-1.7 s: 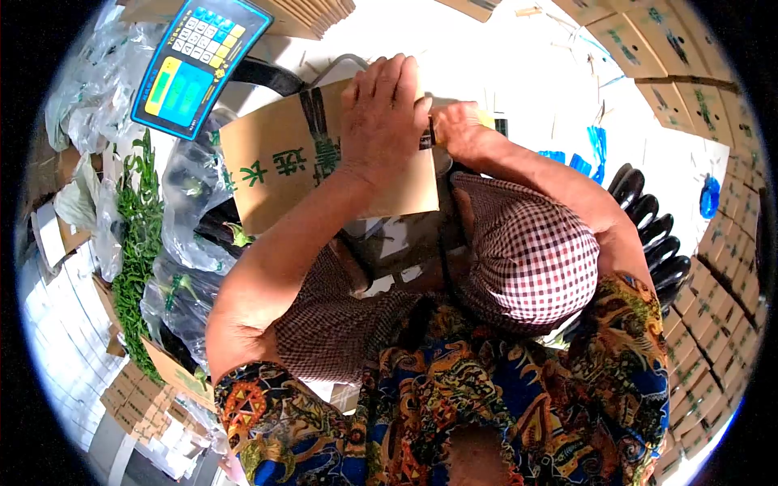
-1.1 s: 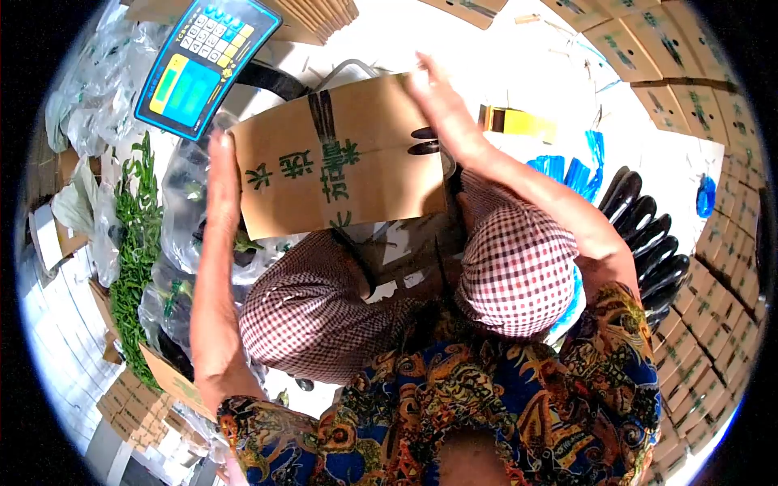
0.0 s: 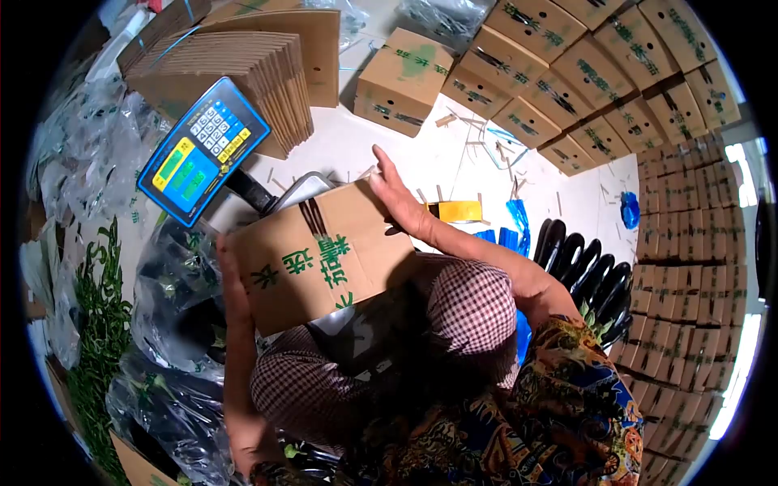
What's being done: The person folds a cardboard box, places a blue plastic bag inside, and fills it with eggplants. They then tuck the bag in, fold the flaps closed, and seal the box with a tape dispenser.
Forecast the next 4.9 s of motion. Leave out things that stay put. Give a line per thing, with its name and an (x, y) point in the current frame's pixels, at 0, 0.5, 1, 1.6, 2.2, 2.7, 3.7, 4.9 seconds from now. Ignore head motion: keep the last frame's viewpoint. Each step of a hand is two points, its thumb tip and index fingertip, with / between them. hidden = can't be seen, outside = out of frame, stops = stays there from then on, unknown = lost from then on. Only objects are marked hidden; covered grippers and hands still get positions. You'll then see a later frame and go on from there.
sealed cardboard box with green print: (321, 255) (322, 254) (372, 243) (424, 98) (419, 36) (412, 39) (412, 50) (412, 50)
foldable cardboard box with green print: (140, 464) (140, 464) (140, 464) (140, 464) (140, 464) (140, 464) (140, 464) outside
left hand: (224, 253)/(224, 234) (229, 243)/(246, 229) (265, 227)/(277, 209) (316, 104)/(351, 109) (349, 64)/(361, 77) (357, 57)/(358, 79) (407, 134)/(406, 138) outside
right hand: (372, 175)/(373, 152) (397, 204)/(370, 222) (425, 219)/(406, 237) (501, 72)/(478, 87) (448, 42)/(454, 42) (453, 46)/(454, 41) (464, 67)/(466, 69) (456, 205)/(452, 208)

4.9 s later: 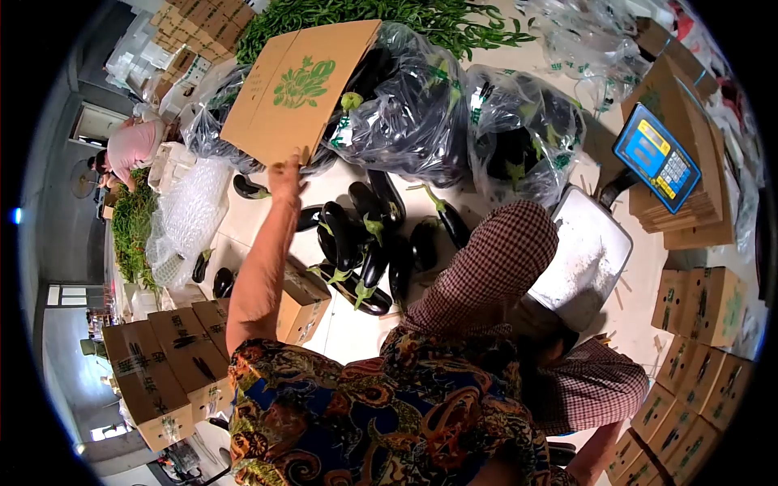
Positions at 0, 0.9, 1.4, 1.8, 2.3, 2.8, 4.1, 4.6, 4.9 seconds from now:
foldable cardboard box with green print: (300, 90) (334, 25) (671, 208) (669, 288) (650, 306) (654, 297) (659, 321) (644, 322) (645, 322)
left hand: (298, 148)/(293, 155) (347, 73)/(355, 70) (547, 105)/(548, 97) (649, 149)/(657, 136) (691, 208)/(676, 171) (665, 184)/(662, 166) (633, 272)/(626, 266) (649, 234)/(644, 236) (654, 253)/(668, 231)
right hand: (624, 365)/(616, 363) (643, 380)/(639, 370) unknown

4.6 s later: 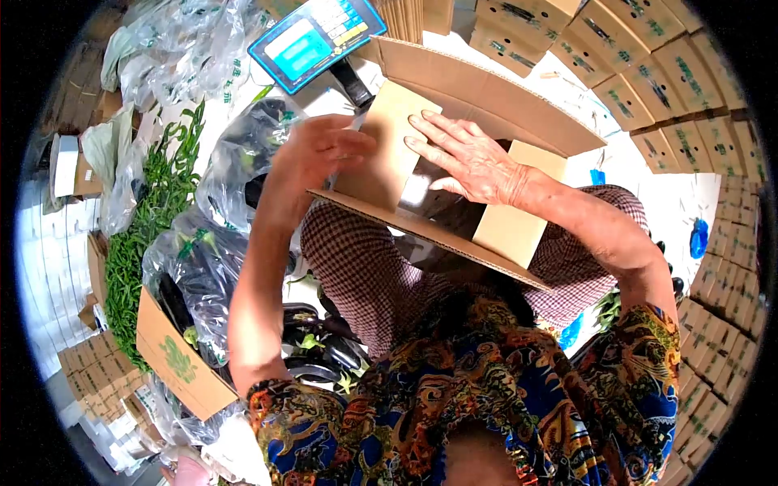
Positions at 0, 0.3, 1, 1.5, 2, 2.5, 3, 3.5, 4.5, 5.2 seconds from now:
yellow tape dispenser: (548, 164) (548, 164) (548, 164) (548, 164) (548, 164) (548, 164) (548, 164) (548, 164) (556, 144) (439, 69)
foldable cardboard box with green print: (452, 168) (463, 154) (449, 164) (449, 162) (447, 163) (421, 137) (423, 139) (421, 137) (437, 136) (414, 137)
left hand: (330, 133)/(349, 121) (379, 109)/(363, 72) (342, 78)/(357, 75) (382, 81)/(368, 90) (398, 81)/(400, 79) (344, 72)/(360, 73) (342, 81)/(347, 80) (337, 85)/(338, 81) (348, 75)/(346, 79) (346, 96)/(339, 75)
right hand: (440, 184)/(411, 139) (439, 169)/(413, 136) (468, 215)/(481, 143) unknown

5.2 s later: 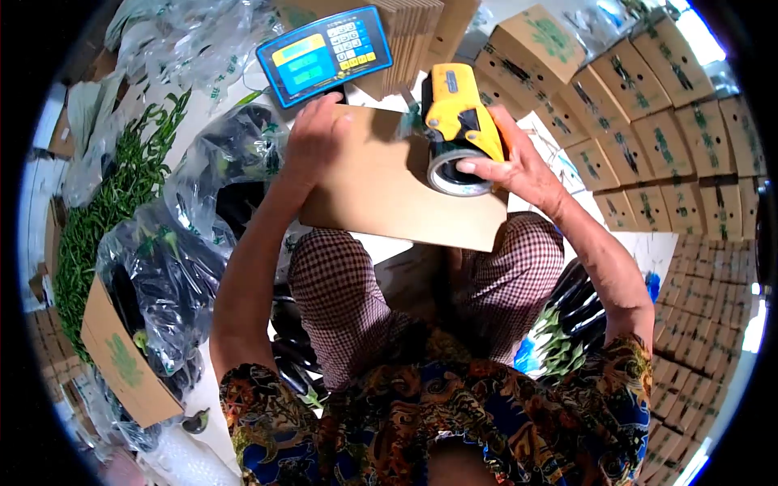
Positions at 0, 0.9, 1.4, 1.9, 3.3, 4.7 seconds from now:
yellow tape dispenser: (459, 128) (478, 133) (455, 141) (407, 143) (394, 147) (530, 187)
foldable cardboard box with green print: (401, 177) (395, 185) (395, 185) (395, 185) (391, 183) (420, 177)
left hand: (345, 124)/(344, 102) (408, 63)/(405, 30) (390, 101)/(401, 122) (324, 130)/(336, 126) (313, 175)/(321, 164) (343, 109)/(334, 85)
right hand: (465, 166)/(466, 119) (465, 174)/(474, 124) (446, 184)/(463, 129) (408, 194)/(430, 133) (395, 176)/(408, 132) (538, 215)/(551, 179)

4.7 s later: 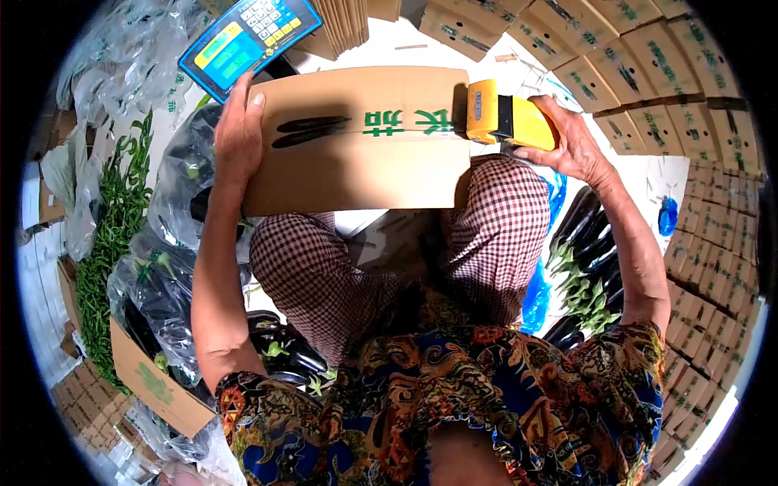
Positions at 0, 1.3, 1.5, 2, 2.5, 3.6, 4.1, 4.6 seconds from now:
yellow tape dispenser: (507, 119) (494, 123) (492, 121) (469, 125) (465, 146) (448, 121) (472, 126) (499, 112)
foldable cardboard box with green print: (359, 140) (339, 133) (339, 131) (341, 125) (343, 127) (351, 123) (362, 118) (376, 113)
left hand: (258, 93)/(248, 71) (455, 78)/(449, 70) (453, 76)/(450, 70) (244, 82)/(231, 74) (240, 82)/(245, 87) (242, 76)/(241, 84) (250, 75)/(256, 88) (263, 81)/(288, 86)
right hand: (517, 154)/(527, 108) (506, 152)/(513, 112) (501, 149)/(508, 112) (461, 152)/(475, 116) (471, 166)/(483, 144) (465, 140)/(455, 120) (473, 136)/(475, 120) (463, 36)/(444, 29)

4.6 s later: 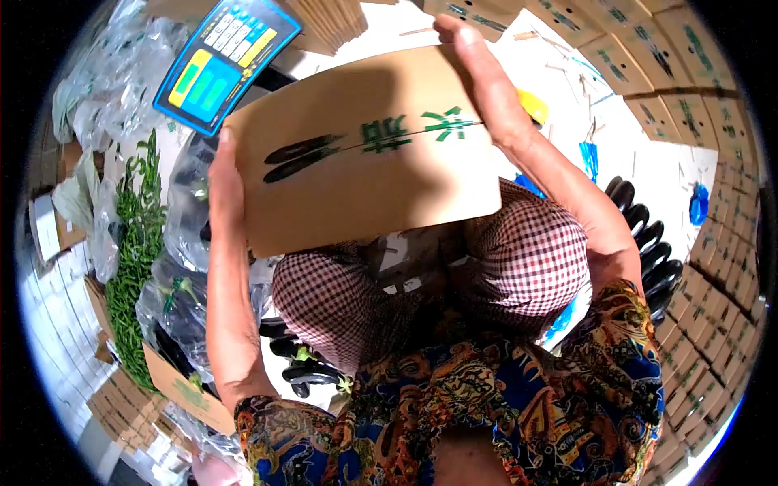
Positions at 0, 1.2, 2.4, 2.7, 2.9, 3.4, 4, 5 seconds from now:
foldable cardboard box with green print: (362, 148) (445, 80) (370, 173) (381, 178) (391, 179) (419, 196) (392, 191) (385, 204)
left hand: (231, 126)/(265, 118) (194, 131)/(231, 99) (257, 196)/(277, 169) (271, 205)/(289, 189) (299, 174)/(322, 162) (322, 213)/(318, 211) (258, 244)/(262, 246) (197, 226)/(202, 218)
right hand: (462, 34)/(439, 21) (576, 26)/(545, 24) (421, 111)/(448, 114) (465, 107)/(464, 114) (411, 108)/(408, 92) (502, 118)/(509, 110) (550, 253)/(553, 250) (561, 243)/(563, 246)

